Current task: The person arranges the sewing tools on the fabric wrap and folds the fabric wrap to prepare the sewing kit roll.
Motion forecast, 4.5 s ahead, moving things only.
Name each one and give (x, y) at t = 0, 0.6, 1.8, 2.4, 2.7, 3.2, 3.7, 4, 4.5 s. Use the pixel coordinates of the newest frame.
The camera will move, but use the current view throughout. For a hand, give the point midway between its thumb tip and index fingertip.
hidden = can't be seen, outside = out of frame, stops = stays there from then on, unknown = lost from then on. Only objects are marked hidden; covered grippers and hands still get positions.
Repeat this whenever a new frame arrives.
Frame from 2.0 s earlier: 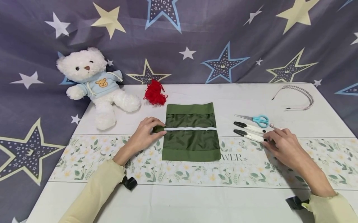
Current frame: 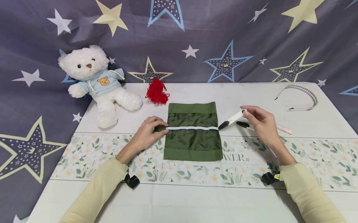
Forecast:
white thread snips with black cap: (233, 119) (221, 115) (202, 114) (197, 116) (194, 118) (192, 124) (191, 130) (191, 131) (191, 134)
right hand: (239, 110) (226, 105) (205, 103) (197, 104) (194, 106) (189, 110) (188, 115) (187, 117) (187, 120)

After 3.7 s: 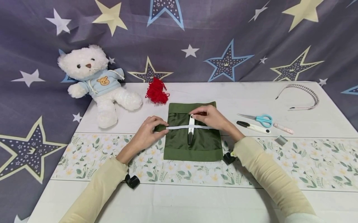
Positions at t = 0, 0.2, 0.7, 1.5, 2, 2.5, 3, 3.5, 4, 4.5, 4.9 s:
right hand: (188, 115) (187, 117) (187, 119) (187, 121) (198, 117) (223, 115) (255, 120) (263, 127) (262, 131) (262, 131) (264, 127)

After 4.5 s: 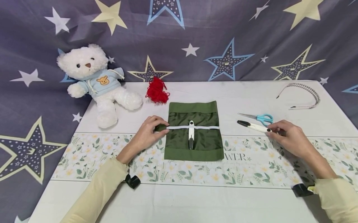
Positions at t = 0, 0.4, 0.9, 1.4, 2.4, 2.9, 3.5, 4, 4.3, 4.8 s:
white thread snips with black cap: (254, 126) (255, 124) (255, 122) (253, 120) (234, 113) (221, 110) (207, 107) (196, 110) (192, 112) (190, 113)
right hand: (262, 130) (265, 126) (265, 122) (263, 117) (241, 108) (228, 103) (212, 98) (199, 99) (194, 100) (191, 100)

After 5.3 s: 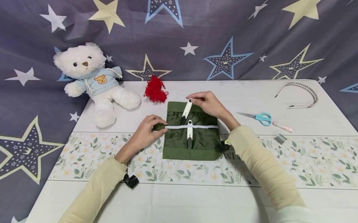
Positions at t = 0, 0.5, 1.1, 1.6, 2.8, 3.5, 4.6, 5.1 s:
white thread snips with black cap: (186, 112) (184, 116) (182, 121) (182, 124) (181, 131) stops
right hand: (186, 99) (181, 103) (179, 107) (178, 110) (177, 117) (177, 120) (178, 118) (200, 109)

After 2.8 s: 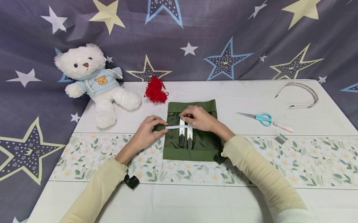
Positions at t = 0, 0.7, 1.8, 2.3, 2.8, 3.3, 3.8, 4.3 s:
right hand: (177, 117) (177, 121) (179, 118) (200, 109) (241, 102) (260, 108) (264, 114) (263, 117)

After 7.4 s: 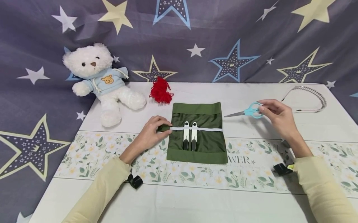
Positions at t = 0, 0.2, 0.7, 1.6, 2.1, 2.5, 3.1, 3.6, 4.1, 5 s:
blue-handled scissors: (246, 112) (240, 113) (229, 114) (219, 117) (217, 117) (213, 119) (209, 122) (207, 125) (206, 128) (206, 130)
right hand: (255, 106) (248, 106) (235, 105) (223, 104) (220, 104) (214, 106) (209, 108) (205, 111) (201, 113) (199, 116)

